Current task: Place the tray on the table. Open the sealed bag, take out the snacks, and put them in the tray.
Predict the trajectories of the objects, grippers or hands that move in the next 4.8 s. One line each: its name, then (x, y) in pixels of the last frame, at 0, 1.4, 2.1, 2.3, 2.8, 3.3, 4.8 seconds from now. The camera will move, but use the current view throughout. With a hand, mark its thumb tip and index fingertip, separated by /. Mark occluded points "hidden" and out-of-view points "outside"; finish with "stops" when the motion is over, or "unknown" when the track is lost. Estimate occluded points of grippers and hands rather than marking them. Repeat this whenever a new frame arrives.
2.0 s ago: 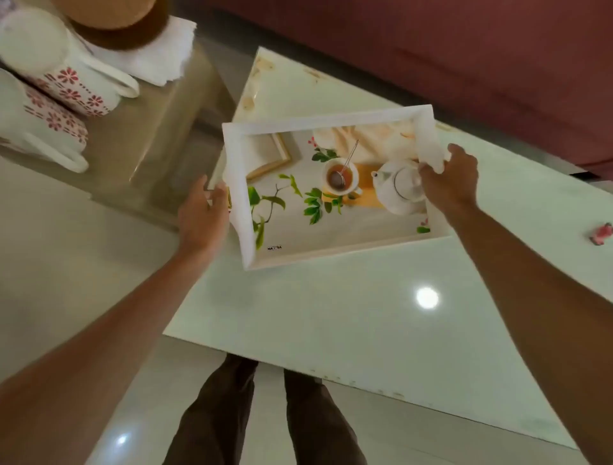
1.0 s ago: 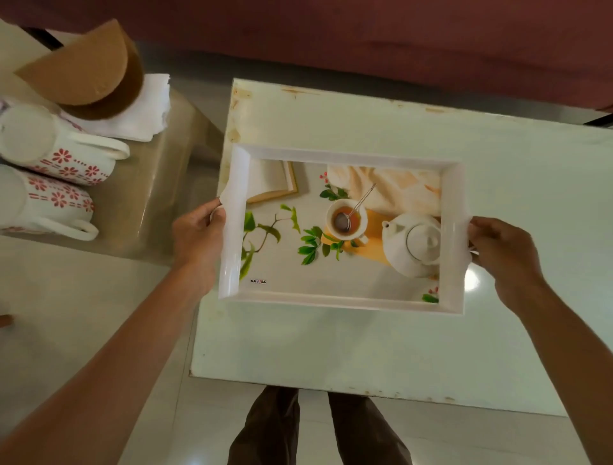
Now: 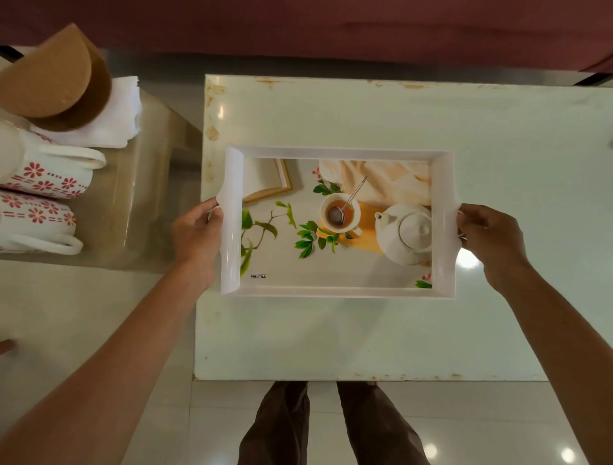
left hand: (217, 210)/(214, 197) outside outside outside unknown
right hand: (460, 217)/(452, 206) (377, 240)/(387, 201) outside outside outside unknown

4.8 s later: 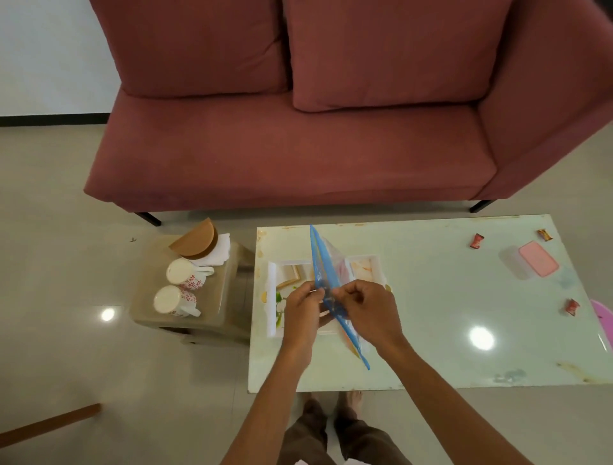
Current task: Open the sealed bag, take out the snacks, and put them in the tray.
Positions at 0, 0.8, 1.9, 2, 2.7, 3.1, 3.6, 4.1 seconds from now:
clear zip bag with blue seal: (336, 295) (328, 298) (348, 287) (347, 284) (333, 278) (330, 292) (319, 294) (318, 301)
orange Kurkure snack packet: hidden hidden (344, 265) (342, 260) (327, 269) (314, 275) (304, 286) (305, 287)
orange Kurkure snack packet: hidden hidden (344, 289) (340, 289) (324, 295) (311, 296) (309, 312) (313, 325)
orange Kurkure snack packet: hidden hidden hidden (333, 267) (317, 272) hidden hidden hidden
pink Bingo snack packet: hidden hidden (355, 270) (353, 266) (338, 271) (323, 274) (319, 274) (318, 277)
left hand: (318, 290)/(329, 286) (316, 275)/(330, 287) (322, 258)/(335, 278) (316, 254)/(329, 275) (290, 253)/(282, 277) (304, 269)/(300, 294) (283, 289)/(300, 297) (276, 295)/(272, 281)
right hand: (337, 288)/(337, 299) (334, 279)/(332, 296) (374, 269)/(368, 289) (377, 266)/(371, 286) (381, 262)/(387, 279) (340, 276)/(342, 279) (306, 290)/(305, 273) (306, 293)/(305, 269)

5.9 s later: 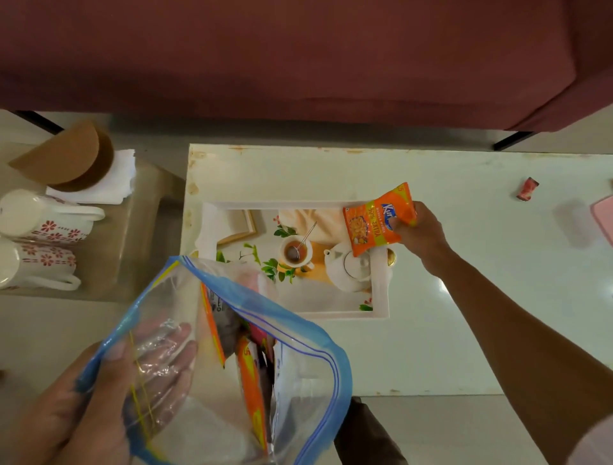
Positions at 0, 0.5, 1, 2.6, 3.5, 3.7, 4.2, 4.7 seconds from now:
clear zip bag with blue seal: hidden hidden (239, 352) hidden hidden (276, 321) (294, 321) (258, 326)
orange Kurkure snack packet: hidden hidden (248, 375) hidden hidden (379, 296) stops
orange Kurkure snack packet: hidden hidden (204, 316) hidden hidden (233, 299) hidden hidden
orange Kurkure snack packet: hidden hidden hidden hidden hidden (294, 334) (276, 349) (248, 371)
pink Bingo snack packet: hidden hidden (237, 307) hidden hidden (262, 288) (264, 287) hidden

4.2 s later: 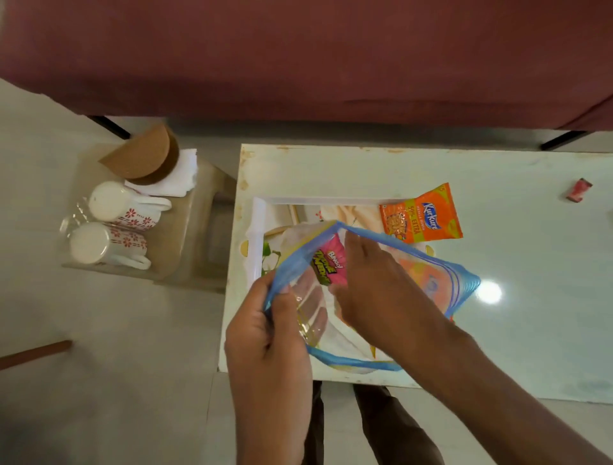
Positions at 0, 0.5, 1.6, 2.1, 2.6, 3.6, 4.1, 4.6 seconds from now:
clear zip bag with blue seal: (354, 292) (330, 291) hidden hidden (237, 308) (302, 326) (273, 302) hidden
orange Kurkure snack packet: hidden hidden hidden (397, 215) (399, 225) (397, 231) stops
orange Kurkure snack packet: (337, 316) (322, 326) hidden hidden (262, 316) (311, 329) (323, 302) hidden
pink Bingo snack packet: (329, 263) hidden hidden hidden (238, 284) (287, 303) (275, 273) hidden
left hand: (285, 284)/(302, 260) (262, 285)/(286, 256) unknown
right hand: (337, 278)/(342, 234) (309, 266)/(312, 282) unknown

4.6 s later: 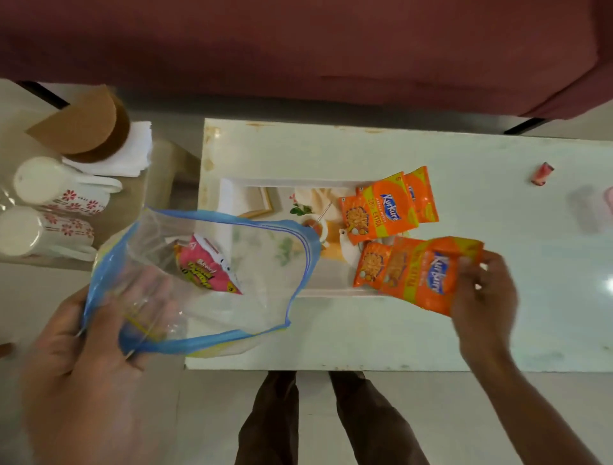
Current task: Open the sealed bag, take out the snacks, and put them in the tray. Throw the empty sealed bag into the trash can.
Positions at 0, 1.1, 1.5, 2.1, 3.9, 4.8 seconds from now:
clear zip bag with blue seal: hidden hidden (309, 315) hidden (246, 294) outside
pink Bingo snack packet: hidden hidden (280, 274) hidden (346, 206) (346, 206)

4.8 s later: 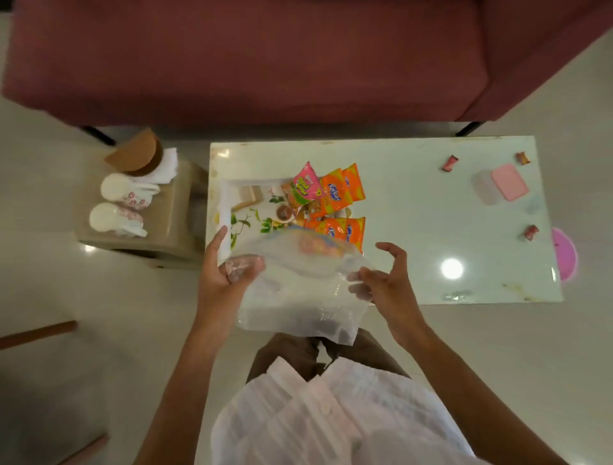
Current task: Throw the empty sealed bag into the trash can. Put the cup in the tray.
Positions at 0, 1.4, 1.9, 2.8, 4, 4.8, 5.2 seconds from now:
clear zip bag with blue seal: (299, 283) (521, 269) (559, 270) (559, 261) hidden hidden hidden
left hand: (261, 262)/(233, 231) (519, 258)/(513, 259) (556, 264)/(547, 261) (608, 267)/(600, 266) (451, 259)/(437, 249) (248, 340)/(228, 330) (201, 359)/(192, 341)
right hand: (360, 268)/(371, 249) (522, 277)/(526, 256) (564, 273)/(565, 261) (568, 258)/(576, 262) (474, 253)/(476, 230) (293, 307)/(289, 272) (243, 303)/(242, 277)

